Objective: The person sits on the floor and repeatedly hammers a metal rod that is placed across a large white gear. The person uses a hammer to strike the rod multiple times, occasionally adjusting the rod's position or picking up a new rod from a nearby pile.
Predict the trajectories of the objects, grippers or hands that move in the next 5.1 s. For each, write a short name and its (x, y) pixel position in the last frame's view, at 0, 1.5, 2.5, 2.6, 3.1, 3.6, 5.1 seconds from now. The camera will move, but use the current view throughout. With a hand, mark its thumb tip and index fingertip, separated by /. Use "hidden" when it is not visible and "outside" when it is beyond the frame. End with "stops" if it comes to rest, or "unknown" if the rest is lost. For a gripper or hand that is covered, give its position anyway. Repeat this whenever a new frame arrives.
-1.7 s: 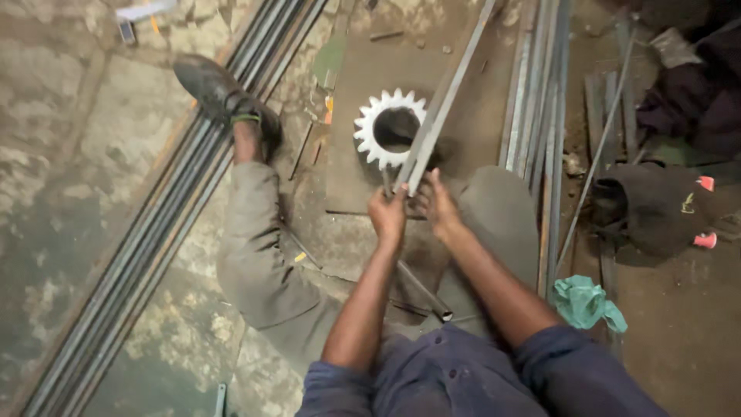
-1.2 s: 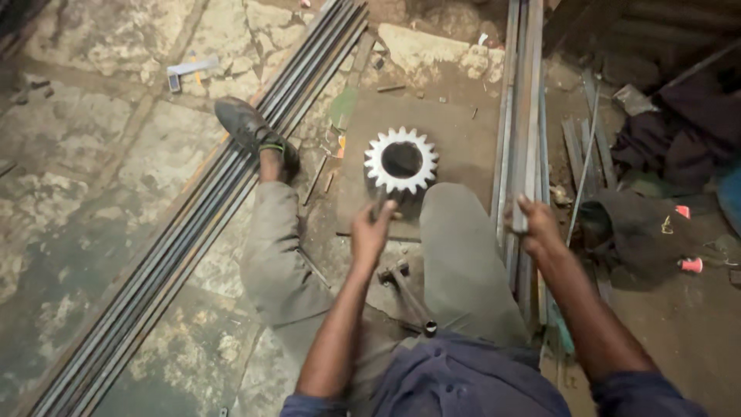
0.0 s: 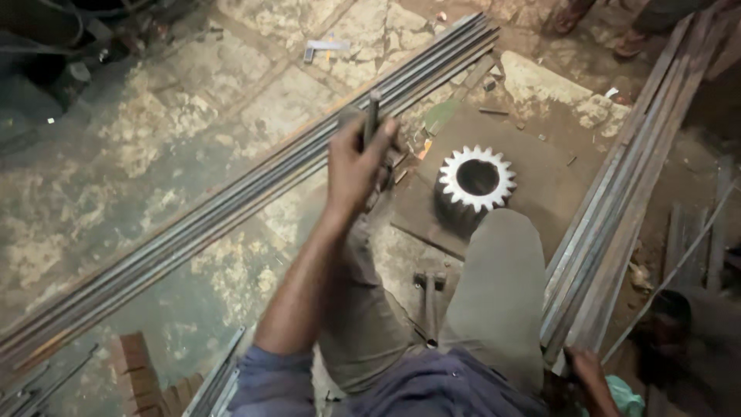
single long blue-grey steel bar: hidden hidden hidden hidden hidden (337, 145) (337, 119)
small dark metal punch: (370, 122) (333, 152) (342, 157) (342, 156) (347, 167) (351, 169) (338, 177)
left hand: (390, 129)/(389, 134) (335, 160)/(326, 147) (337, 164)/(329, 145) (338, 165)/(330, 144) (343, 174)/(340, 160) (346, 176)/(335, 157) (339, 179)/(327, 163)
right hand: (556, 336)/(555, 345) (581, 256)/(590, 229) (543, 234)/(546, 210) (543, 234)/(546, 210) (544, 231)/(545, 207) (560, 233)/(561, 208) (387, 126)/(384, 98)

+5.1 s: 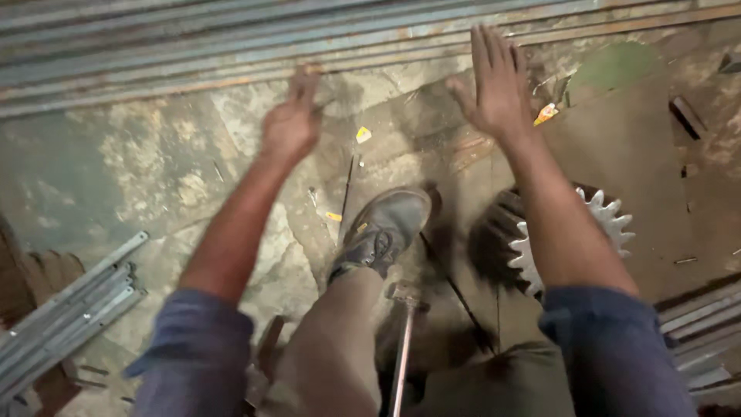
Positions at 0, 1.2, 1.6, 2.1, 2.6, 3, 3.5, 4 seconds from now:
second pair of long steel bars: (370, 60) (352, 78) (356, 75) (345, 78) (350, 77) (346, 86) stops
single long blue-grey steel bar: (370, 41) (350, 48) (341, 46) stops
small dark metal punch: (318, 104) (274, 112) (289, 100) (290, 98) (281, 89) (283, 88) (285, 106) (275, 103)
left hand: (318, 110)/(312, 67) (270, 120)/(272, 94) (282, 111)/(284, 89) (273, 106)/(278, 97) (265, 92)/(271, 86) (282, 98)/(276, 88) (283, 114)/(276, 91) (265, 112)/(272, 89)
right hand: (448, 83)/(481, 24) (434, 101)/(474, 45) (476, 92)/(484, 49) (508, 68)/(515, 55) (510, 62)/(505, 63) (503, 81)/(506, 56) (506, 88)/(513, 69) (510, 77)/(511, 69)

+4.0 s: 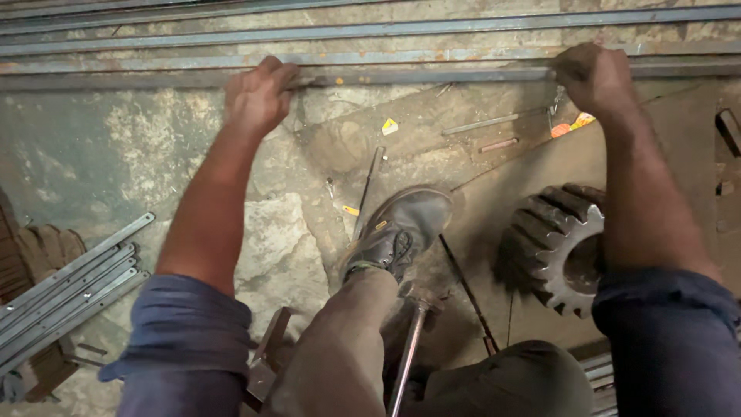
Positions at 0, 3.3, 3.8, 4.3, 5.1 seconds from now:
second pair of long steel bars: (370, 68) (161, 196) (325, 215) (403, 209) (388, 208)
small dark metal punch: (296, 83) hidden hidden (344, 170) (341, 195)
left hand: (285, 92)/(294, 68) (97, 139)/(112, 143) (204, 138)/(206, 140) (338, 174)/(343, 167) (348, 205)/(343, 203)

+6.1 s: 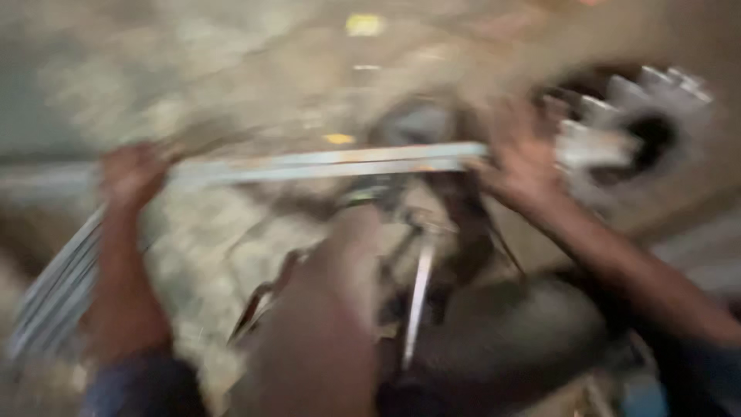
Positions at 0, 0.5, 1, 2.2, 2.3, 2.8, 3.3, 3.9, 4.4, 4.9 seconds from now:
second pair of long steel bars: (191, 175) (309, 168) (342, 180) (483, 233) (483, 233) (480, 109) (388, 99) (380, 102) stops
metal-handled hammer: (421, 280) (421, 280) (421, 280) (438, 235) (439, 238) (434, 240) (434, 243) (431, 250) (430, 240) (454, 253)
small dark metal punch: hidden hidden hidden outside outside (551, 3) (517, 20) (531, 34) (538, 30) (538, 26)
left hand: (170, 150)/(150, 152) (231, 135)/(220, 139) (315, 133)/(298, 142) outside (462, 0)/outside (569, 30)/outside (533, 26)/outside (547, 36)/outside (553, 36)/outside (552, 33)/outside
right hand: (477, 176)/(495, 128) (458, 178)/(487, 147) (446, 176)/(470, 135) (429, 219)/(436, 187) (428, 221)/(433, 190) (422, 228)/(429, 199) (429, 238)/(430, 204) (423, 241)/(431, 208) (413, 230)/(435, 204) (445, 236)/(443, 223)

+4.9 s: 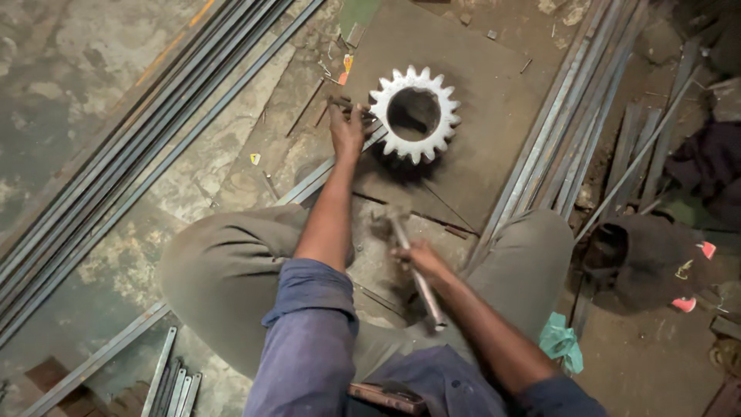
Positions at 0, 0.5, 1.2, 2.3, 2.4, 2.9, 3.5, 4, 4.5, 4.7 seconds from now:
second pair of long steel bars: (289, 198) (291, 199) (281, 206) (284, 191) (285, 190) (289, 190) (282, 187) (301, 216) stops
metal-handled hammer: (412, 264) (455, 223) (528, 104) (441, 178) (441, 178) (549, 118) (455, 196) (432, 197) (430, 209) (426, 199)
small dark metal punch: (348, 108) (346, 113) (379, 102) (357, 110) (358, 107) (385, 104) (350, 105) (317, 110) (252, 35) (136, 97)
left hand: (357, 106)/(330, 94) (352, 110)/(339, 104) (392, 110)/(389, 99) (364, 106)/(359, 102) (364, 106)/(359, 102) (395, 108)/(391, 94) (359, 108)/(357, 104) (335, 102)/(322, 98) (280, 27)/(283, 68) (193, 71)/(182, 126)
right hand: (395, 255)/(393, 248) (438, 231)/(445, 216) (477, 158)/(469, 150) (439, 195)/(442, 207) (439, 195)/(441, 207) (509, 175)/(494, 165) (452, 193)/(445, 209) (424, 197)/(424, 207) (404, 215)/(411, 213) (398, 201)/(402, 201)

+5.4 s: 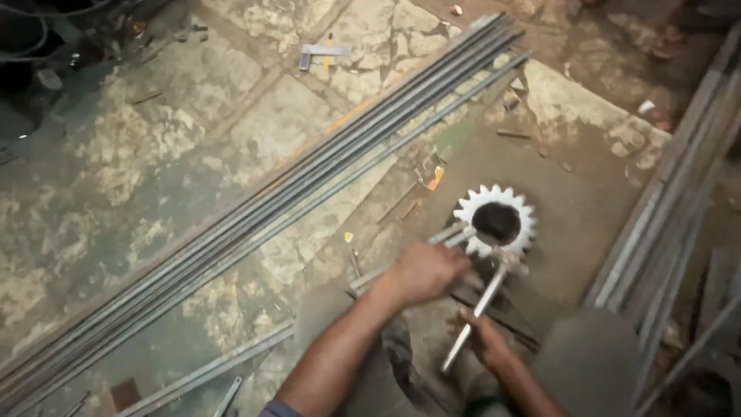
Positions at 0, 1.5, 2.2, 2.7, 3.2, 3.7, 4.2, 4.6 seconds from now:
second pair of long steel bars: (359, 284) (318, 332) (382, 291) (376, 282) (378, 272) stops
metal-handled hammer: (480, 305) (508, 304) (464, 320) (463, 313) (464, 303) (481, 301) (480, 298) (480, 295)
small dark metal punch: hidden (398, 241) (383, 258) (380, 264) (376, 263) (396, 270) stops
left hand: (457, 280)/(460, 270) (435, 251)/(431, 244) (404, 258)/(398, 255) (410, 279)/(395, 263) (395, 283)/(391, 264) (398, 284)/(394, 266) stops
right hand: (463, 316)/(457, 319) (481, 305)/(485, 306) (445, 317)/(447, 323) (443, 315)/(445, 318) (451, 316)/(455, 304) (472, 314)/(472, 293) (468, 309)/(469, 289) (463, 303)/(469, 288)

